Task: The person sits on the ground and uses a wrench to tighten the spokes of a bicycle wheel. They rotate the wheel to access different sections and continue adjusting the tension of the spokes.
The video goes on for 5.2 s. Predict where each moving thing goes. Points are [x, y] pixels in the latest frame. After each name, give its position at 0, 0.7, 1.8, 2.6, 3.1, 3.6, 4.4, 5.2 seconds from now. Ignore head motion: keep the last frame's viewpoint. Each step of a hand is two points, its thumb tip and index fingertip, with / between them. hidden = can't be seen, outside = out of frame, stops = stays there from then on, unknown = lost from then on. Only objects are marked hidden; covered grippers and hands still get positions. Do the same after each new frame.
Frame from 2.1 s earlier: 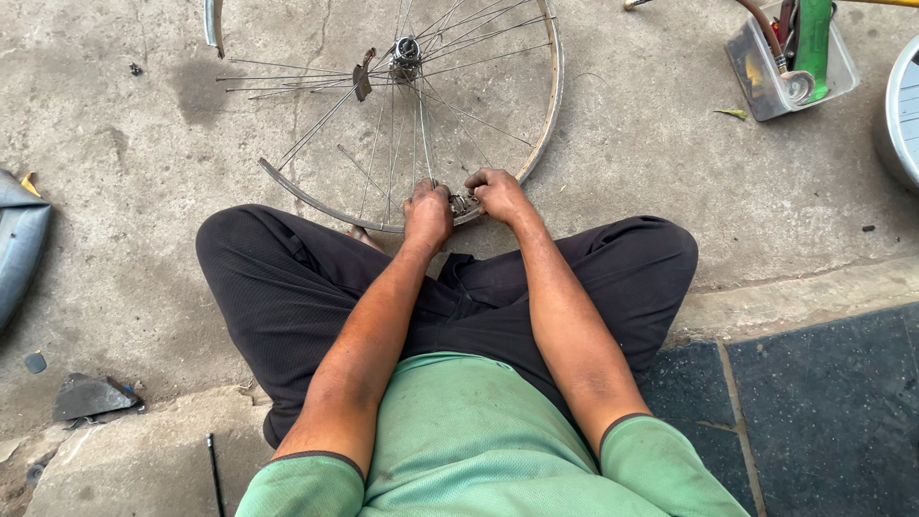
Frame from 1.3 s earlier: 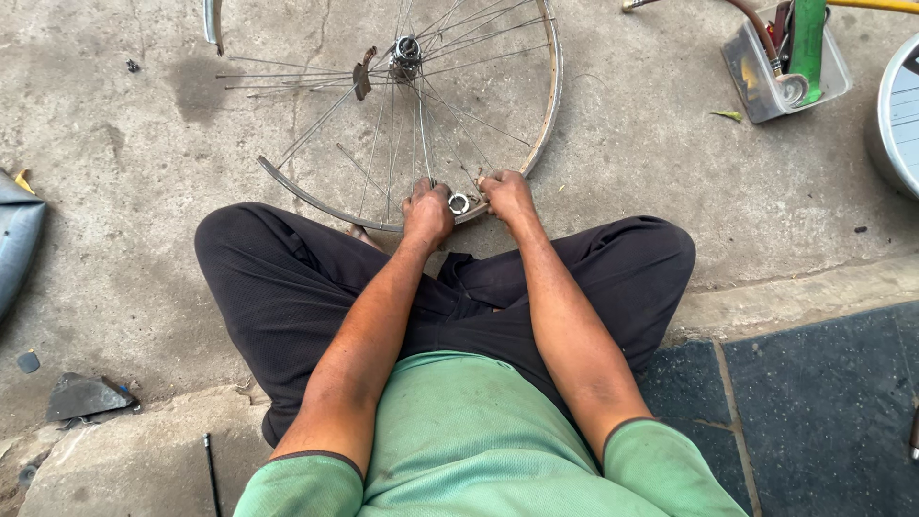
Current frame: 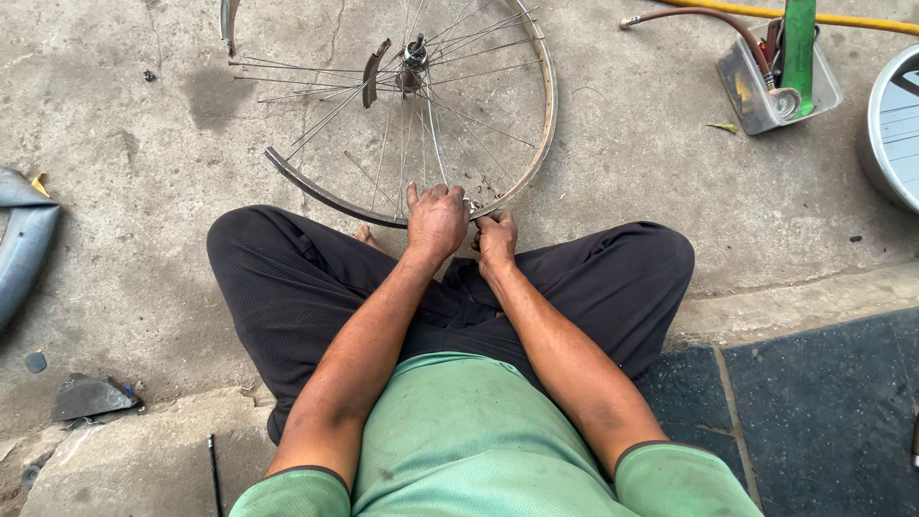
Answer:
broken spoked bicycle wheel: [412, 68] [413, 62] stops
left hand: [465, 202]/[455, 198] [427, 185]/[399, 153] [420, 189]/[379, 152] [421, 188]/[384, 155] [420, 187]/[385, 154] [421, 188]/[386, 155] [422, 188]/[387, 156] [443, 219]/[434, 196]
right hand: [479, 216]/[481, 215] [480, 212]/[482, 213] [481, 199]/[478, 200] [480, 200]/[478, 201] [481, 200]/[479, 204] [478, 200]/[475, 203] [478, 202]/[479, 202] [462, 229]/[470, 222]

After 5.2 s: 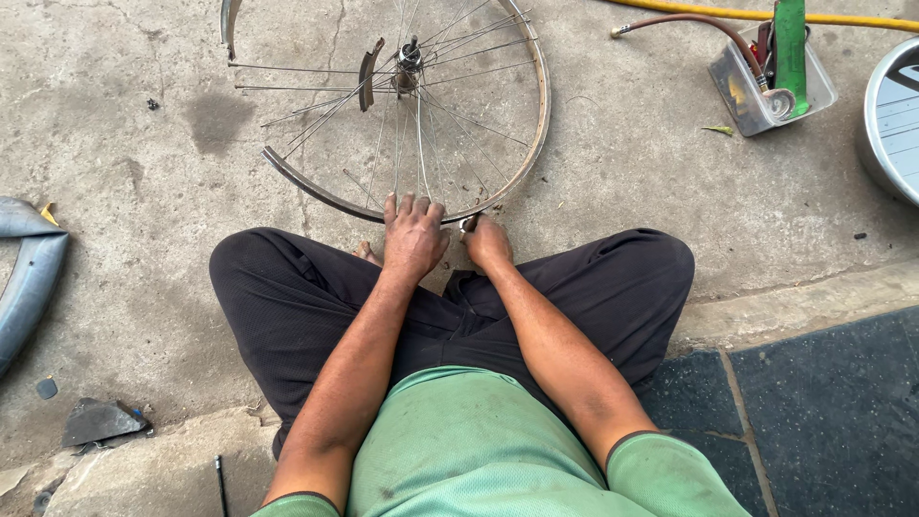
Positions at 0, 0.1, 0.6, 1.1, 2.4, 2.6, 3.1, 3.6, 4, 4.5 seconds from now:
ring-shaped metal spoke wrench: [468, 224] [464, 231] [474, 227] [468, 202] [516, 180] [504, 179] [485, 196] [472, 202] [466, 213] [462, 218]
left hand: [444, 228]/[434, 206] [442, 220]/[427, 207] [428, 215]/[405, 206] [435, 216]/[414, 204] [413, 192]/[412, 188] [414, 195]/[406, 188] [416, 195]/[410, 200] [426, 198]/[420, 193] [431, 203]/[416, 179] [430, 203]/[423, 195]
right hand: [463, 237]/[471, 230] [463, 245]/[471, 238] [474, 219]/[477, 224] [473, 191]/[469, 188] [518, 174]/[517, 161] [509, 171]/[499, 168] [489, 187]/[482, 182] [465, 201]/[469, 191] [462, 204]/[462, 203] [457, 213]/[457, 214]

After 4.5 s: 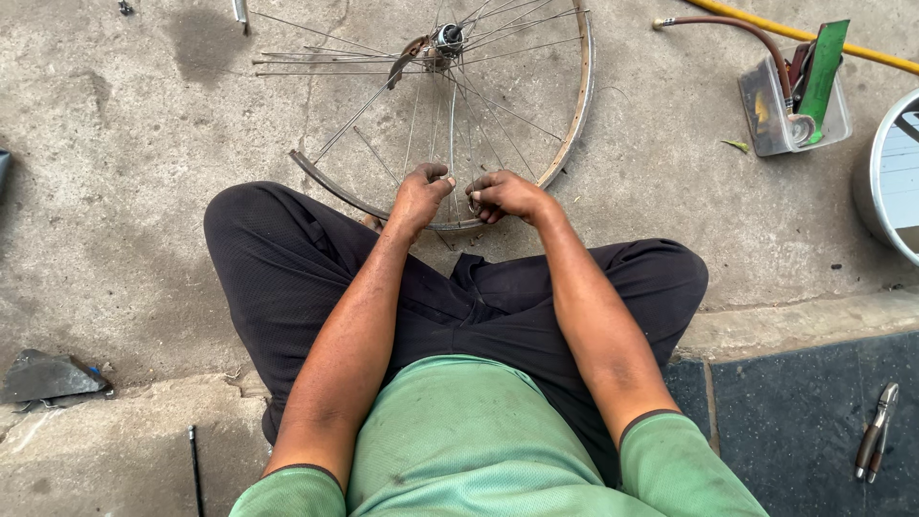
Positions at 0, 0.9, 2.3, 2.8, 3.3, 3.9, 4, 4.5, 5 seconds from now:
broken spoked bicycle wheel: [444, 47] [448, 56] [450, 55] [451, 49] [448, 71] [455, 58] [458, 62] [456, 71] [448, 50]
ring-shaped metal spoke wrench: [475, 201] [475, 211] [470, 216] [476, 207] [470, 207] [462, 207] [464, 211] [461, 215] [464, 205]
left hand: [449, 181]/[440, 170] [453, 183]/[440, 164] [454, 179]/[442, 157] [456, 183]/[448, 163] [456, 185]/[449, 164] [457, 187]/[448, 165] [457, 187]/[448, 164] [460, 188]/[459, 167] [435, 197]/[435, 170]
right hand: [472, 195]/[470, 196] [470, 206]/[469, 206] [466, 208]/[478, 205] [472, 197]/[478, 178] [469, 208]/[477, 198] [456, 214]/[478, 197] [456, 212]/[482, 199] [467, 204]/[478, 191] [461, 202]/[459, 179]

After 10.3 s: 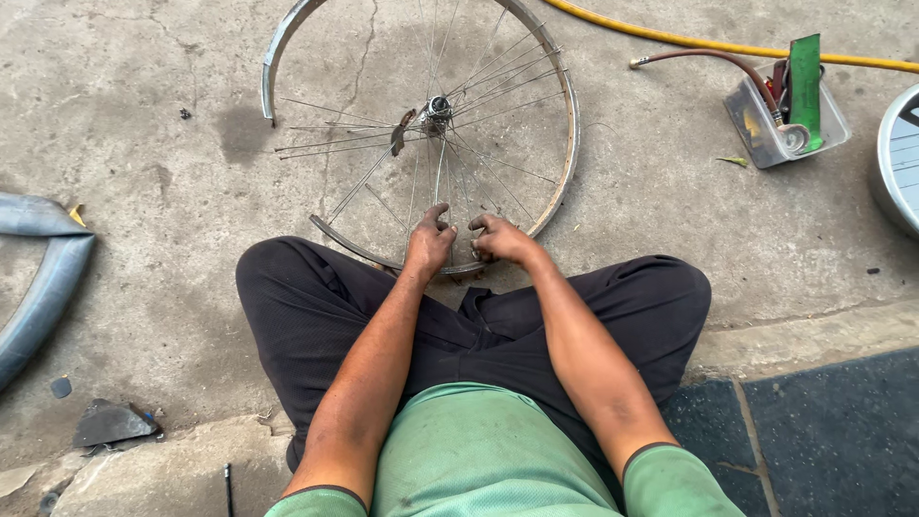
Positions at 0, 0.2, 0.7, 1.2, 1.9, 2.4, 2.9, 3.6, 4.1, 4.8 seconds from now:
ring-shaped metal spoke wrench: [478, 250] [478, 250] [467, 254] [468, 254] [472, 252] [474, 249] [464, 254] [473, 248] [476, 247] [460, 255]

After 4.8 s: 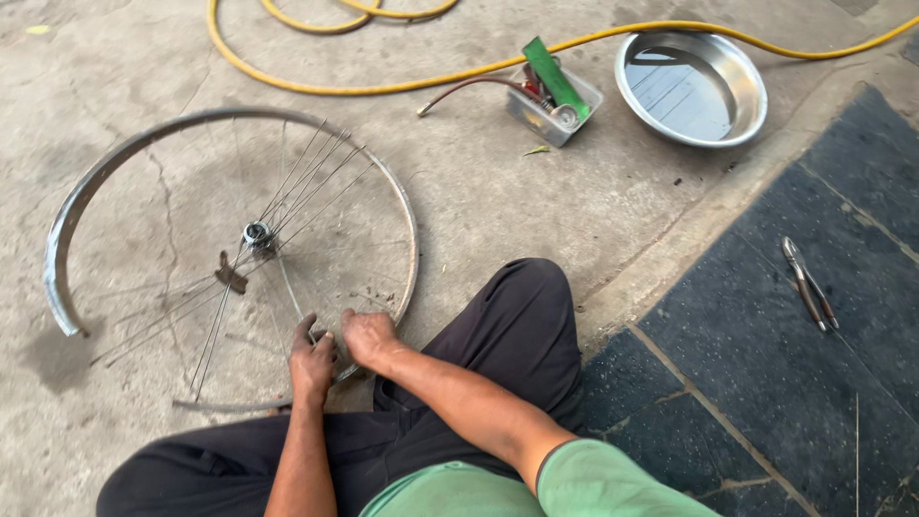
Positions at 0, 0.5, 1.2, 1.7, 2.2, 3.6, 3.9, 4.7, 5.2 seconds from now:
broken spoked bicycle wheel: [258, 241] [261, 248] [260, 242] [256, 246] [256, 242] [242, 243] [246, 250] [246, 253] [238, 250]

